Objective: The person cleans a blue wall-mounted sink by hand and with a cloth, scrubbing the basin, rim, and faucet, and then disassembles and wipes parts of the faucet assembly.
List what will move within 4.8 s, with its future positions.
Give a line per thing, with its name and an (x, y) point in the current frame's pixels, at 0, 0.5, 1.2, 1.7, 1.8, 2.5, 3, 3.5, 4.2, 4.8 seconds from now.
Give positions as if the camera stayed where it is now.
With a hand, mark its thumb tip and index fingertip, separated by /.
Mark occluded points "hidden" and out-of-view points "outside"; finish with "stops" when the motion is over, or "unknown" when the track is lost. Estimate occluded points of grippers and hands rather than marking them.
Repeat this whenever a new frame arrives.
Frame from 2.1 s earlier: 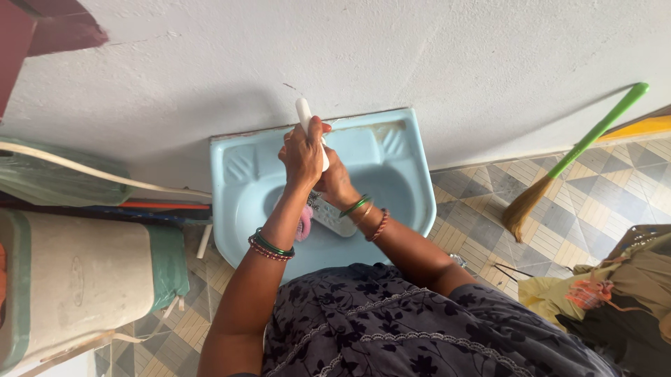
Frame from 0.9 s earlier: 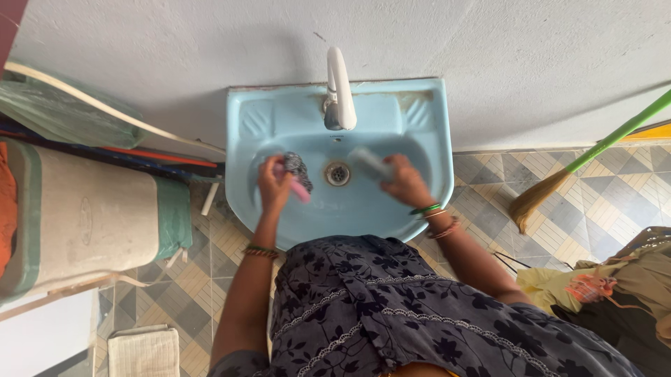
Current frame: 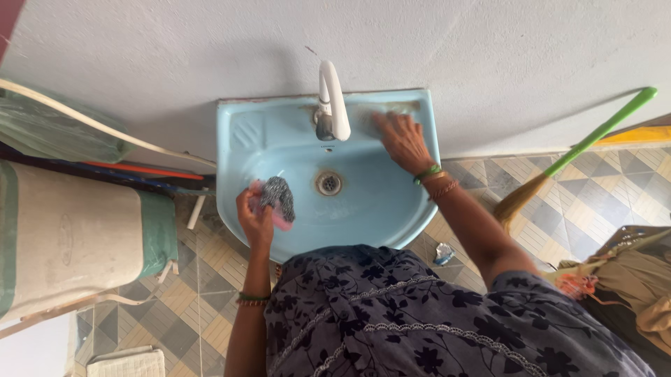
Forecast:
translucent oval plastic soap dish: (384, 126) (389, 106) (404, 142) (338, 191) (331, 192) (312, 183) (318, 177) (327, 174) (267, 186) (323, 182)
pink sponge with steel wool scrubber: (274, 201) (306, 185) (324, 195) (321, 216) (321, 216) (321, 216) (321, 216) (321, 216) (298, 204) (345, 194)
left hand: (268, 205)/(257, 190) (296, 190)/(302, 175) (312, 198)/(318, 184) (316, 185)/(325, 181) (308, 187)/(317, 182) (322, 201)/(292, 179) (318, 194)/(300, 166) (329, 189)/(311, 161) (273, 196)/(252, 174) (330, 191)/(321, 163)
right hand: (385, 133)/(379, 108) (397, 127)/(389, 102) (419, 142)/(407, 134) (352, 183)/(333, 188) (346, 182)/(326, 185) (351, 144)/(354, 134) (325, 137)/(337, 140) (317, 148)/(314, 154) (305, 204)/(290, 194) (338, 188)/(328, 173)

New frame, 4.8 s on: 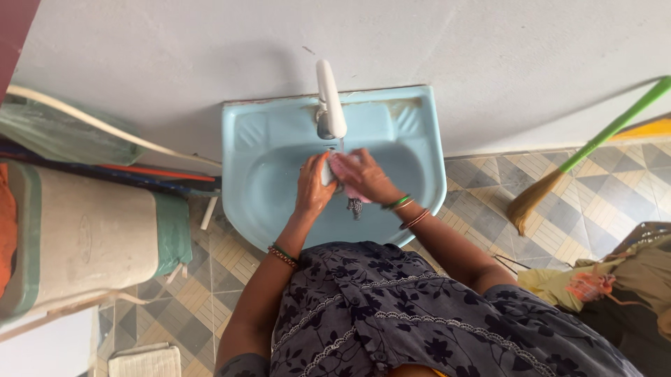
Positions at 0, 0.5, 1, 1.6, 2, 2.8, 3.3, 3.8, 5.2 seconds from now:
translucent oval plastic soap dish: (328, 171) (318, 181) (326, 183) (317, 192) (321, 189) (313, 194) (341, 175) (357, 148) (356, 137)
pink sponge with steel wool scrubber: (350, 182) (344, 188) (345, 199) (343, 191) (348, 193) (333, 207) (389, 195) (377, 195) (355, 188)
left hand: (336, 180)/(326, 153) (325, 187)/(311, 167) (333, 201)/(319, 182) (319, 211)/(302, 194) (320, 207)/(306, 191) (320, 211)/(305, 193) (333, 192)/(323, 169) (353, 169)/(335, 142) (328, 133)/(342, 153)
right hand: (344, 178)/(333, 163) (344, 193)/(330, 169) (334, 189)/(332, 183) (327, 169)/(326, 172) (320, 197)/(315, 191) (315, 193)/(310, 187) (375, 172)/(377, 174) (372, 184)/(374, 172) (358, 206)/(357, 177)

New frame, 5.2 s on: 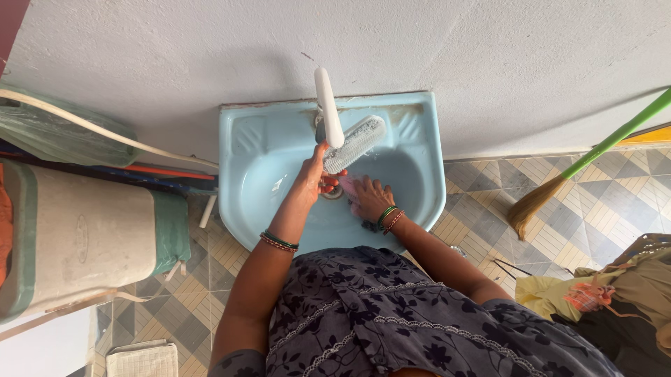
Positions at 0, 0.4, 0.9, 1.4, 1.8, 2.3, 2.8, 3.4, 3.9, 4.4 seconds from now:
translucent oval plastic soap dish: (354, 145) (314, 170) (253, 211) (237, 208) (241, 208) outside hidden hidden hidden hidden
pink sponge with steel wool scrubber: (353, 195) (353, 192) (350, 181) (345, 189) (344, 177) (349, 180) (352, 183) (340, 186) (382, 96) (356, 94)
dark faucet knob: (321, 133) (321, 133) (321, 133) (321, 133) (321, 133) (321, 133) (321, 133) (321, 133) (321, 133) (316, 115)
left hand: (326, 141)/(341, 160) (295, 163)/(299, 181) (243, 214)/(239, 219) (227, 212)/(224, 213) (215, 214)/(219, 208) outside outside (31, 211)/(22, 208) (277, 166)/(277, 154) (320, 118)/(328, 122)
right hand: (356, 211)/(356, 182) (359, 208)/(356, 184) (359, 196)/(352, 175) (355, 201)/(347, 183) (353, 194)/(346, 170) (355, 194)/(354, 173) (357, 199)/(357, 178) (346, 198)/(350, 184) (376, 118)/(383, 94) (360, 111)/(351, 91)

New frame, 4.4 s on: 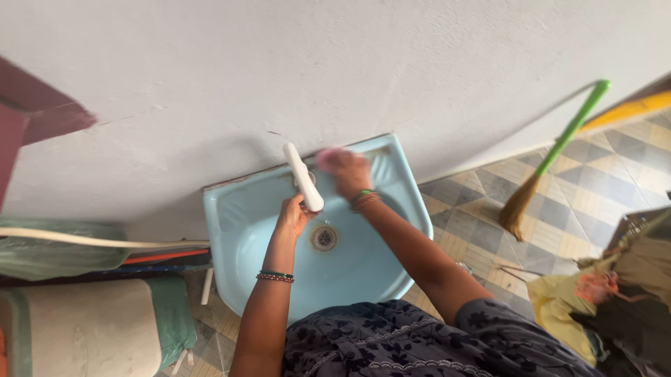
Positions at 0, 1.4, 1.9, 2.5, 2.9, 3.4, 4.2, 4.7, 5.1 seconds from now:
pink sponge with steel wool scrubber: (332, 160) (372, 175) (362, 177) (309, 173) (303, 171) (307, 170) (369, 169) (336, 187) (372, 166)
left hand: (304, 188)/(312, 188) (247, 276)/(241, 272) (247, 276)/(242, 274) (247, 279)/(242, 277) stops
right hand: (340, 174)/(327, 159) (378, 189)/(371, 173) (362, 168)/(363, 156) (320, 189)/(310, 180) (314, 183)/(297, 170) (315, 181)/(302, 167) (369, 186)/(367, 167) (349, 201)/(334, 186) (377, 180)/(372, 163)

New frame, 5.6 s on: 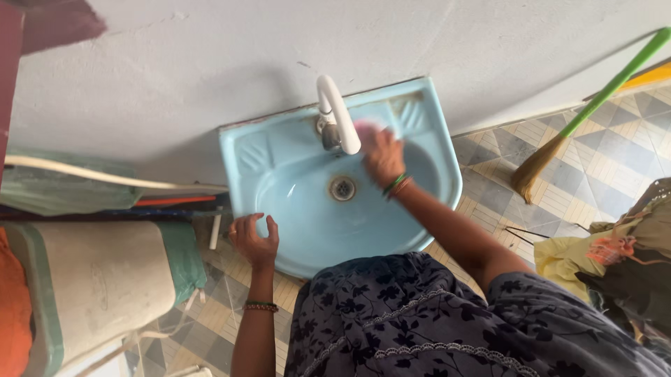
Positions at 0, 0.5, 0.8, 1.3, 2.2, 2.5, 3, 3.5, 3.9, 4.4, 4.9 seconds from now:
pink sponge with steel wool scrubber: (369, 137) (283, 133) (301, 112) (265, 123) (285, 146) (256, 170) (291, 136) (290, 134) (297, 128) (321, 105) (328, 134)
left hand: (267, 217)/(261, 217) (263, 214)/(252, 209) (255, 206)/(245, 199) (253, 188)/(236, 182) (254, 188)/(240, 180) (256, 185)/(242, 177) (262, 183)/(245, 175) (263, 183)/(247, 176) (264, 185)/(248, 176) (262, 184)/(248, 176) (268, 182)/(254, 175)
right hand: (373, 156)/(362, 136) (297, 148)/(287, 130) (308, 119)/(313, 105) (275, 136)/(259, 121) (280, 156)/(297, 150) (271, 182)/(249, 173) (294, 154)/(291, 130) (295, 141)/(293, 132) (299, 136)/(301, 121) (322, 104)/(332, 96) (331, 143)/(325, 132)

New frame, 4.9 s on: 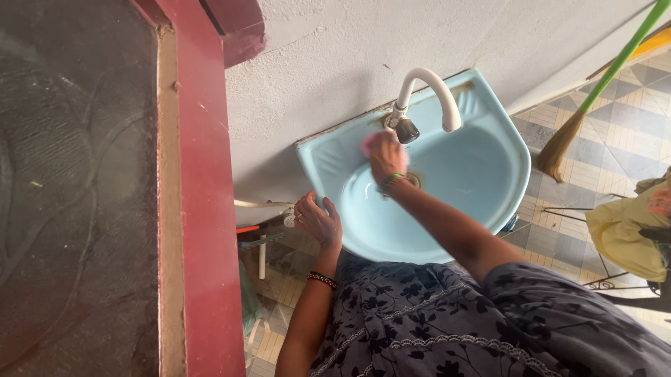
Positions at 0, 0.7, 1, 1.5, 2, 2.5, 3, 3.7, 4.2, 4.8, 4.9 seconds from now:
pink sponge with steel wool scrubber: (375, 146) (372, 152) (398, 166) (405, 131) (397, 135) (414, 184) (436, 174) (389, 134) (409, 132) (381, 143) (379, 140)
left hand: (326, 199)/(312, 194) (325, 198)/(312, 191) (325, 197)/(312, 192) (324, 199)/(310, 193) (324, 199)/(308, 193) (324, 197)/(310, 192) (323, 197)/(310, 192) (312, 203)/(297, 198) (310, 206)/(298, 200) stops
right hand: (379, 154)/(372, 144) (377, 160)/(370, 138) (404, 165)/(397, 150) (390, 141)/(384, 132) (395, 135)/(386, 131) (419, 183)/(408, 178) (441, 161)/(425, 159) (400, 134)/(389, 126) (409, 130)/(406, 120) (385, 160)/(374, 140) (373, 160)/(372, 137)

